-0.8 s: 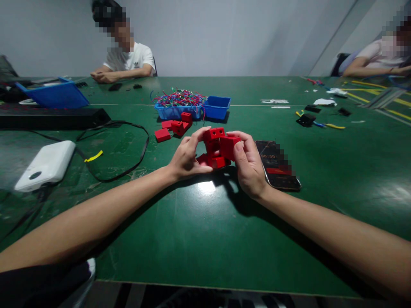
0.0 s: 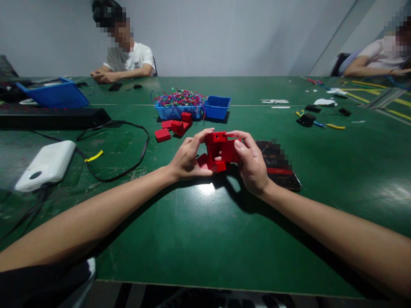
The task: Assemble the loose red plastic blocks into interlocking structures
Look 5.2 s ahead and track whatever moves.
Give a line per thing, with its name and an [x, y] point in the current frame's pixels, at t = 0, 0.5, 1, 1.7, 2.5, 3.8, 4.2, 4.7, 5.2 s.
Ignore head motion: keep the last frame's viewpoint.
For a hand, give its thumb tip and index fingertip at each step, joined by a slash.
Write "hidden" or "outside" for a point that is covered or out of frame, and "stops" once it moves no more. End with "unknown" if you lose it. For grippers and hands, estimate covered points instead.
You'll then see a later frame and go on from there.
red interlocking block structure: [215, 151] [215, 154] [214, 152] [213, 147] [209, 143] [213, 143] [209, 142] [213, 150] [213, 151]
red plastic block: [231, 151] [224, 154] [225, 148] [223, 148] [234, 144] [220, 156] [220, 150] [219, 150] [223, 152]
left hand: [215, 173]/[214, 132] [216, 173]/[217, 133] [217, 171]/[216, 135] [216, 166]/[213, 130] [215, 162]/[206, 127] [213, 168]/[212, 131] [215, 162]/[204, 125] [214, 168]/[213, 131] [214, 169]/[212, 132]
right hand: [234, 141]/[229, 138] [221, 152]/[223, 139] [227, 143]/[224, 138] [217, 155]/[224, 132] [222, 147]/[235, 132] [210, 157]/[218, 151] [220, 147]/[219, 152] [223, 149]/[220, 146] [228, 144]/[226, 142]

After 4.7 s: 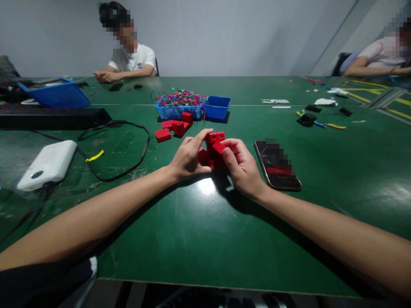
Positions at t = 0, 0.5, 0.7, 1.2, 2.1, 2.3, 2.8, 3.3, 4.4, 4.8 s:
right hand: [223, 149]/[221, 145] [229, 144]/[227, 142] [228, 144]/[225, 144] [223, 147]/[222, 142] [230, 146]/[226, 142] [233, 145]/[229, 143] [223, 147]/[227, 144] [226, 146]/[227, 143] [220, 148]/[225, 146] [216, 151]/[223, 147]

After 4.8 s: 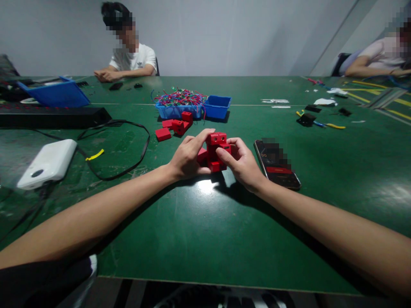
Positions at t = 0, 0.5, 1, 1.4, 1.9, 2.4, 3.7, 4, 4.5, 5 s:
red interlocking block structure: [216, 151] [215, 149] [205, 139] [209, 143] [200, 134] [209, 141] [211, 146] stops
red plastic block: [225, 151] [227, 150] [215, 133] [221, 140] [206, 125] [214, 134] [217, 144] stops
red plastic block: [203, 156] [203, 156] [210, 154] [216, 153] [223, 152] [221, 146] [233, 141] stops
left hand: [217, 171]/[215, 130] [216, 169]/[215, 130] [213, 156]/[197, 122] [215, 167]/[205, 125] [213, 151]/[192, 120] [216, 156]/[208, 133] [215, 166]/[212, 129] stops
right hand: [216, 150]/[223, 146] [218, 150]/[219, 145] [222, 161]/[213, 145] [204, 180]/[206, 160] [214, 158]/[223, 147] [222, 143]/[217, 143] [226, 143]/[241, 136] [227, 142]/[235, 138] stops

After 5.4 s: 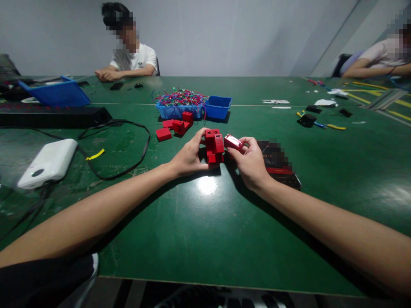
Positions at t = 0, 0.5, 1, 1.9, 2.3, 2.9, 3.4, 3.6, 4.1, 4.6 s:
right hand: [225, 146]/[238, 142] [229, 138]/[233, 136] [232, 138]/[235, 134] [228, 142]/[237, 142] [227, 144]/[237, 139] [228, 152]/[235, 143] [228, 143]/[230, 141] [228, 140]/[232, 136] [227, 144]/[234, 138] [230, 151]/[229, 134]

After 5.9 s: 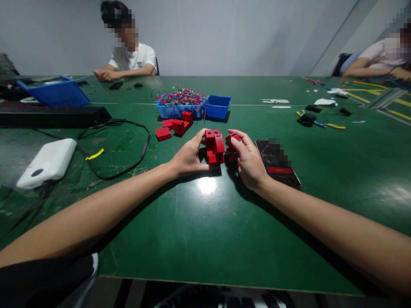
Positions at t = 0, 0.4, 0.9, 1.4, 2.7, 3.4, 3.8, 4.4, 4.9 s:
red plastic block: [220, 145] [220, 145] [219, 144] [216, 135] hidden hidden hidden hidden hidden
red plastic block: [234, 142] [232, 145] [228, 140] [222, 152] [219, 155] [222, 155] [223, 157] [225, 154] [223, 152]
right hand: [230, 137]/[228, 132] [230, 136]/[228, 138] [224, 145]/[228, 136] [223, 163]/[215, 150] [212, 163]/[212, 141] [212, 165]/[215, 141] [214, 167]/[216, 144] [211, 165]/[216, 143] [215, 155]/[218, 141]

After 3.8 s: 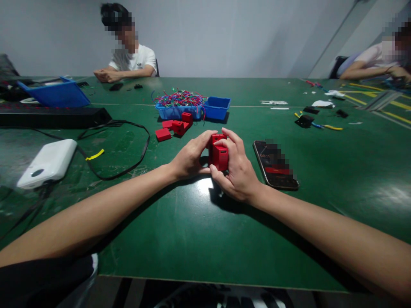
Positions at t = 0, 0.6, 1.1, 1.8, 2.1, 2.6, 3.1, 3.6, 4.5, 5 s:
red plastic block: [221, 157] [222, 154] [221, 153] [219, 151] stops
left hand: [216, 168]/[219, 133] [216, 170]/[219, 132] [215, 170]/[218, 132] [219, 174]/[218, 129] [208, 146]/[214, 134] [221, 149]/[213, 137] [221, 150]/[213, 137] [220, 150]/[212, 137] [219, 145]/[212, 136] [220, 149]/[212, 138]
right hand: [212, 167]/[214, 145] [209, 165]/[214, 144] [213, 155]/[216, 142] [215, 152]/[214, 140] [213, 155]/[212, 140] [214, 160]/[212, 143] stops

